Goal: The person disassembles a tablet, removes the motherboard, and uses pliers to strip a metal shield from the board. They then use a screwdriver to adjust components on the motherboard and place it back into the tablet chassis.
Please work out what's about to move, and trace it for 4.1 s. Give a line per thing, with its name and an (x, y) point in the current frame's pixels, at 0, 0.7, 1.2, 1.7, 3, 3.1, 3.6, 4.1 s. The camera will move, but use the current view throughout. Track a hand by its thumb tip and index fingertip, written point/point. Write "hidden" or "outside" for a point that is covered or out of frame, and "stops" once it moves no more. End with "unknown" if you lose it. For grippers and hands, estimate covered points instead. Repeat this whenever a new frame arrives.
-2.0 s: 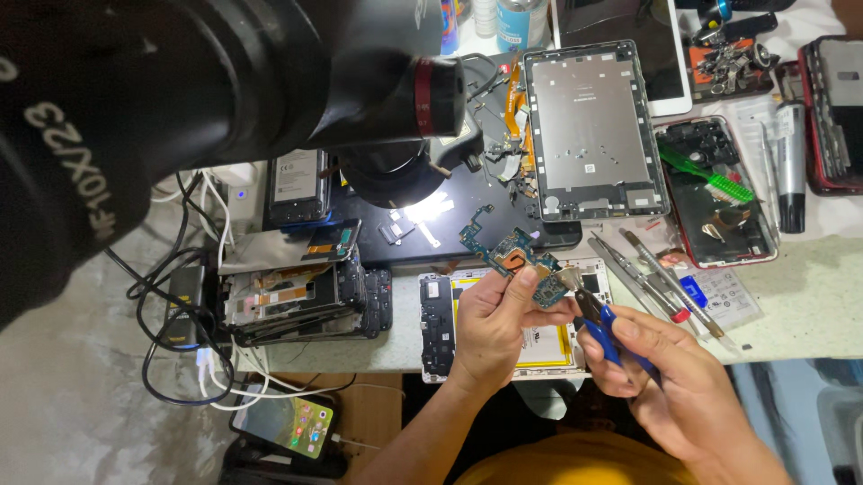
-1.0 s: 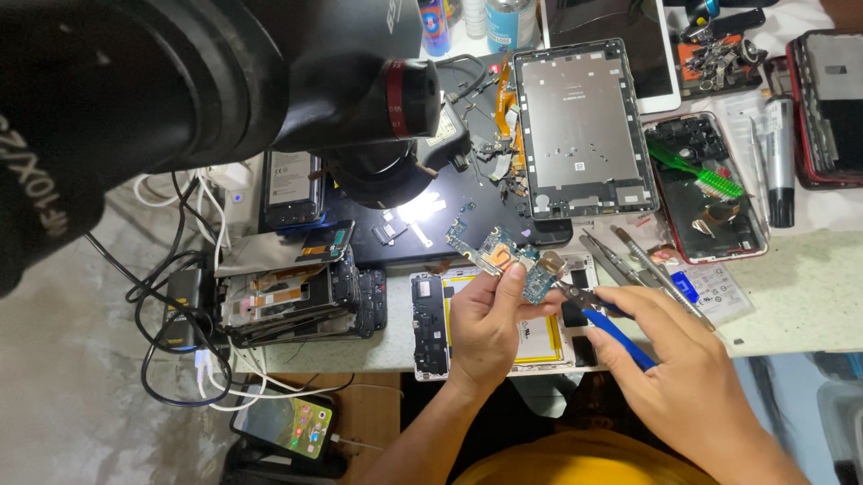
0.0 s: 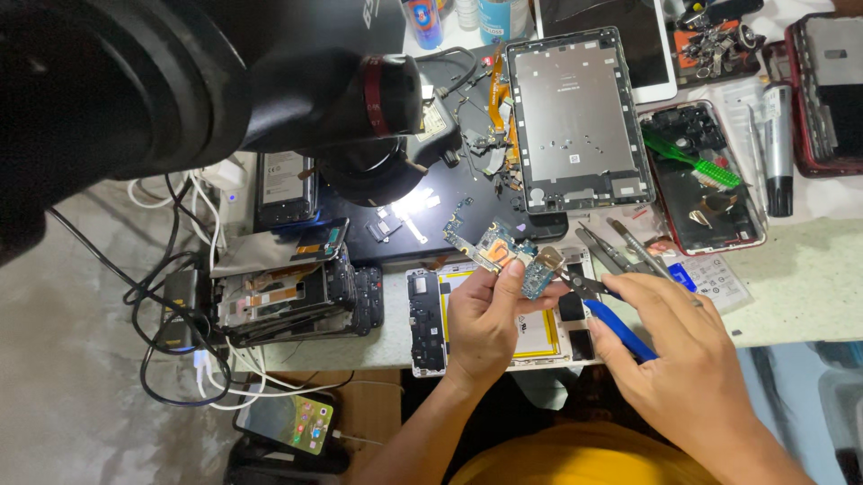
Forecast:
blue-green motherboard: (502, 252) (507, 254) (506, 256) (518, 258) (515, 247) stops
blue-handled pliers: (604, 309) (593, 316) (593, 315) (605, 308) (679, 313) (699, 306) (752, 236) (784, 284)
small bent metal shield: (549, 259) (553, 272) (553, 277) (564, 272) (646, 278) (671, 265) (691, 219) (693, 216)
left hand: (516, 266)/(542, 266) (518, 270)/(542, 267) (514, 270)/(540, 272) (538, 274)/(555, 281) (518, 270)/(545, 263) (520, 271)/(547, 262) (519, 270)/(544, 259) (525, 272)/(541, 266)
right hand: (597, 327)/(612, 279) (579, 326)/(589, 285) (591, 324)/(578, 298) (603, 320)/(602, 279) (669, 333)/(683, 294) (691, 322)/(708, 280) (762, 259)/(800, 234) (781, 306)/(787, 280)

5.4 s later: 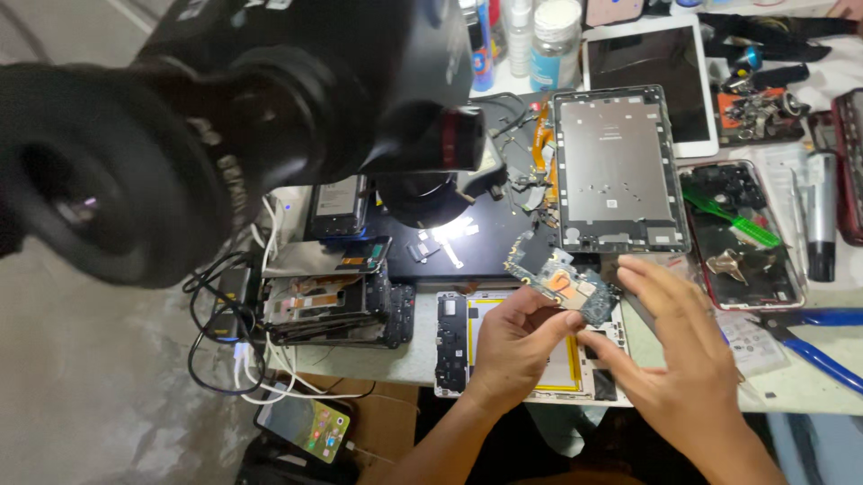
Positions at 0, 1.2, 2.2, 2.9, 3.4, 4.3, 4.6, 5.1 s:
blue-green motherboard: (562, 282) (551, 296) (551, 297) (550, 311) (546, 305) (534, 319) stops
silver pen-shaped precision tool: (666, 306) (666, 306) (666, 306) (666, 306) (666, 306) (672, 308) (699, 322) (658, 369)
left hand: (574, 317)/(574, 305) (507, 324)/(496, 279) (501, 312)/(499, 298) (489, 303)/(495, 314) (486, 299)/(492, 306) (524, 339)/(509, 302) (527, 345)/(510, 304) (523, 341)/(513, 287)
right hand: (594, 328)/(629, 268) (597, 317)/(610, 271) (604, 304)/(608, 293) (609, 301)/(609, 300) (595, 302)/(599, 290) (712, 337)/(718, 328) (720, 344)/(725, 337) (646, 366)/(638, 353)

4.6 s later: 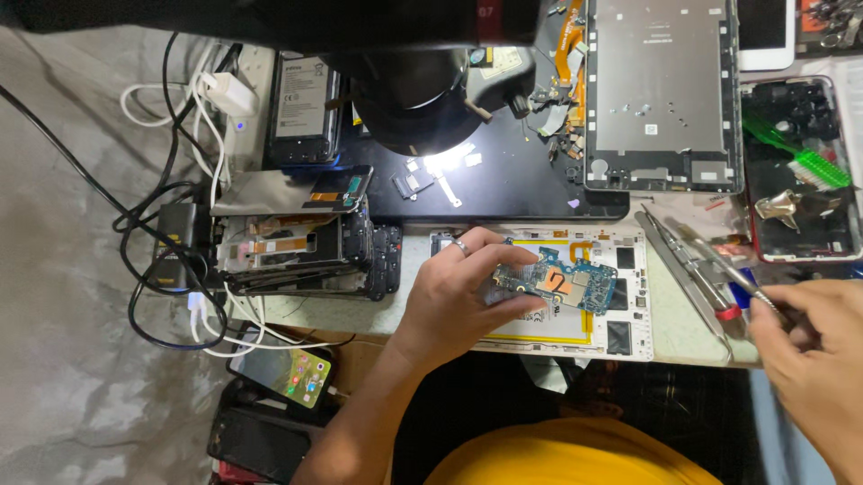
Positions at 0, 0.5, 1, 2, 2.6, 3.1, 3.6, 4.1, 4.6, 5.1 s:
blue-green motherboard: (558, 282) (557, 279) (558, 280) (560, 277) (558, 274) (558, 274) (572, 268) (568, 282) stops
silver pen-shaped precision tool: (750, 288) (709, 352) (683, 350) (677, 354) (715, 354) (721, 361) (747, 361) (713, 375) (701, 361) (708, 345)
left hand: (545, 310)/(528, 263) (541, 305)/(533, 242) (543, 307)/(535, 246) (531, 301)/(533, 254) (536, 301)/(522, 255) (537, 303)/(516, 265) (536, 287)/(526, 274) (541, 282)/(521, 283) (558, 319)/(536, 262) (558, 317)/(537, 261)
right hand: (758, 309)/(763, 301) (678, 335)/(670, 320) (653, 335)/(655, 316) (649, 343)/(644, 320) (662, 336)/(669, 319) (654, 342)/(657, 329) (681, 327)/(679, 306) (660, 333)/(671, 313) (658, 330)/(670, 307) (664, 334)/(674, 309)

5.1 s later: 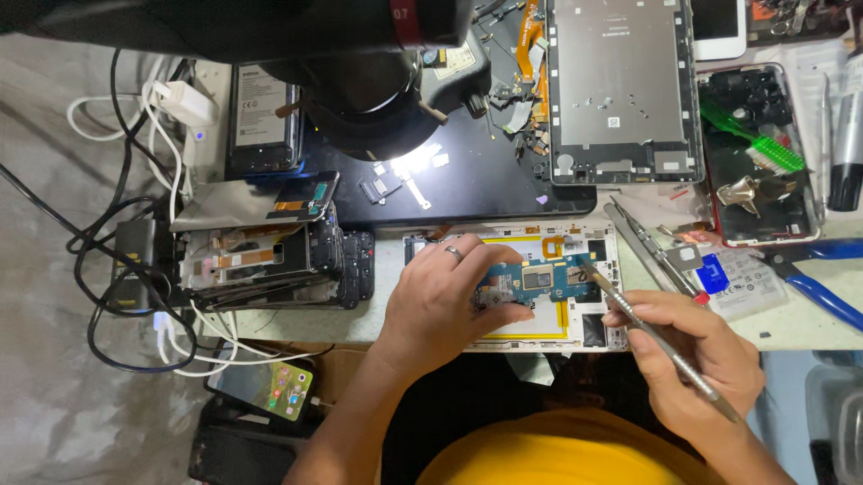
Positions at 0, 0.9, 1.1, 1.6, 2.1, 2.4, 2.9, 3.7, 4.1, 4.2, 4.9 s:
silver pen-shaped precision tool: (665, 346) (639, 362) (636, 361) (640, 365) (645, 361) (645, 361) (642, 358) (645, 360) (652, 352) stops
left hand: (532, 318)/(508, 263) (522, 316)/(514, 265) (521, 317)/(513, 265) (523, 316)/(517, 264) (526, 317)/(516, 264) (527, 316)/(517, 263) (521, 317)/(516, 260) stops
right hand: (636, 329)/(644, 304) (610, 342)/(622, 321) (608, 342)/(619, 321) (612, 344)/(624, 323) (616, 340)/(626, 320) (615, 341)/(627, 321) (614, 339)/(624, 319) (615, 341)/(623, 322) (622, 336)/(630, 317) stops

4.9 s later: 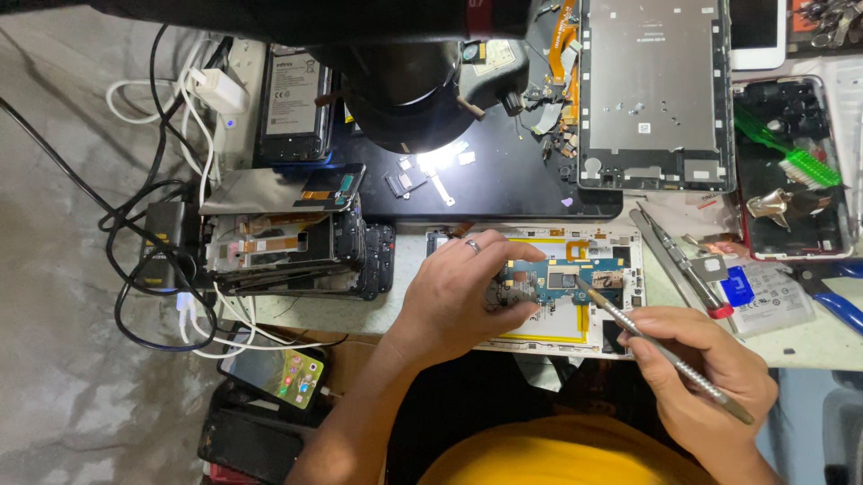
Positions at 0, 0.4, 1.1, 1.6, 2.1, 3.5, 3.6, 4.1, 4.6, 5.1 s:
blue-green motherboard: (560, 282) (558, 279) (565, 278) (561, 277) (559, 276) (552, 277) (554, 277) (555, 286) (555, 287) (551, 253)
silver pen-shaped precision tool: (670, 356) (673, 356) (656, 370) (653, 353) (694, 366) (645, 380) (641, 379) (628, 397) (614, 413) (701, 379)
left hand: (533, 310)/(533, 261) (532, 308)/(531, 260) (532, 303)/(535, 261) (531, 305)/(533, 260) (533, 305)/(531, 261) (537, 312)/(517, 269) (541, 316)/(518, 270) (526, 282)/(519, 277) (524, 283)/(517, 281) (502, 262)/(504, 245)
right hand: (641, 338)/(648, 321) (640, 337)/(650, 319) (626, 349)/(638, 328) (625, 337)/(637, 322) (659, 343)/(672, 331) (612, 356)/(622, 340) (613, 356)/(623, 339) (600, 380)/(608, 361) (601, 400)/(604, 376) (669, 361)/(682, 343)

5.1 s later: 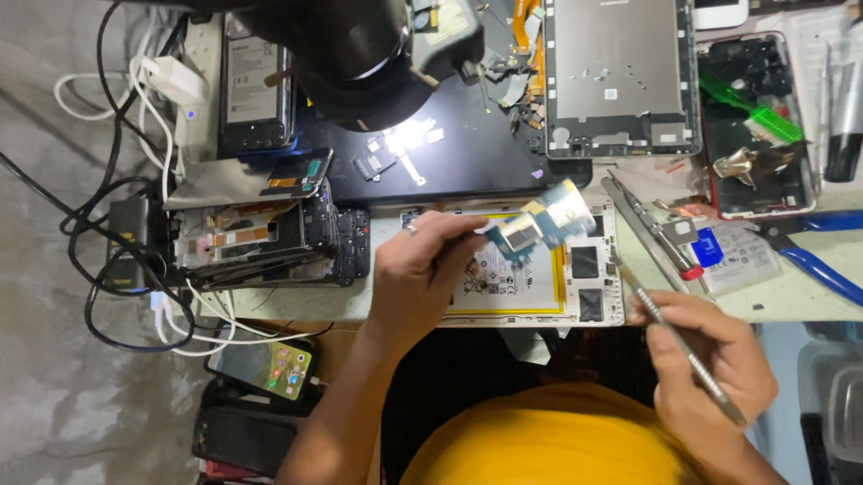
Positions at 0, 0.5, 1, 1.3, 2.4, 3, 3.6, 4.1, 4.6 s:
blue-green motherboard: (529, 229) (561, 229) (621, 287) (620, 281) hidden hidden hidden hidden hidden
silver pen-shaped precision tool: (682, 348) (834, 348) (729, 291) (728, 284) outside outside (663, 200) (664, 205) (685, 233)
white tablet chassis with yellow-edged battery: (511, 265) (511, 265) (511, 265) (511, 265) (511, 265) (511, 265) (509, 265) (511, 280) (518, 300)
left hand: (480, 241)/(481, 224) (512, 253)/(508, 238) (563, 307)/(576, 303) (557, 303)/(572, 295) (571, 291)/(577, 268) (555, 300)/(535, 252) (477, 335)/(448, 272) (447, 344)/(446, 295) (447, 372)/(443, 326)
right hand: (651, 331)/(663, 313) (806, 315)/(754, 307) (653, 287)/(647, 262) (666, 276)/(654, 253) outside outside (668, 219)/(678, 218) (671, 227)/(674, 226) (633, 352)/(653, 333)

